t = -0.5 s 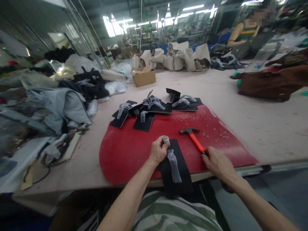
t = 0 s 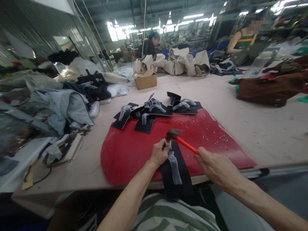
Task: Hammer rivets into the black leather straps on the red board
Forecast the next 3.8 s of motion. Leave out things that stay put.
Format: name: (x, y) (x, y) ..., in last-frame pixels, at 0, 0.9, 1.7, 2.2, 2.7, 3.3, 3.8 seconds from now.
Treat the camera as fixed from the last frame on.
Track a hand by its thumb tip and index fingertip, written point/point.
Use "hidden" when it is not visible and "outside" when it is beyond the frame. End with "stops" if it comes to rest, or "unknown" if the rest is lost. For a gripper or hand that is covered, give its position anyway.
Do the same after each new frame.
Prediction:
red and black claw hammer: (202, 155) (202, 150) (205, 152) (205, 152) (205, 152) (207, 160) (197, 154)
metal rivet setting punch: (167, 144) (167, 145) (139, 144) (157, 142) (158, 142) (163, 145) (164, 146)
black leather panel with plastic-wrapped strap: (176, 170) (177, 170) (171, 166) (167, 169) (167, 169) (170, 174) (171, 174)
left hand: (170, 147)/(171, 145) (170, 148)/(171, 145) (143, 144)/(140, 141) (162, 142)/(159, 140) (163, 144)/(161, 141) (174, 143)/(173, 140) (174, 144)/(172, 141)
right hand: (198, 151)/(204, 157) (191, 155)/(187, 147) (166, 160)/(169, 151) (163, 162)/(167, 165) (162, 163)/(166, 164) (213, 158)/(213, 161) (197, 153)/(195, 160)

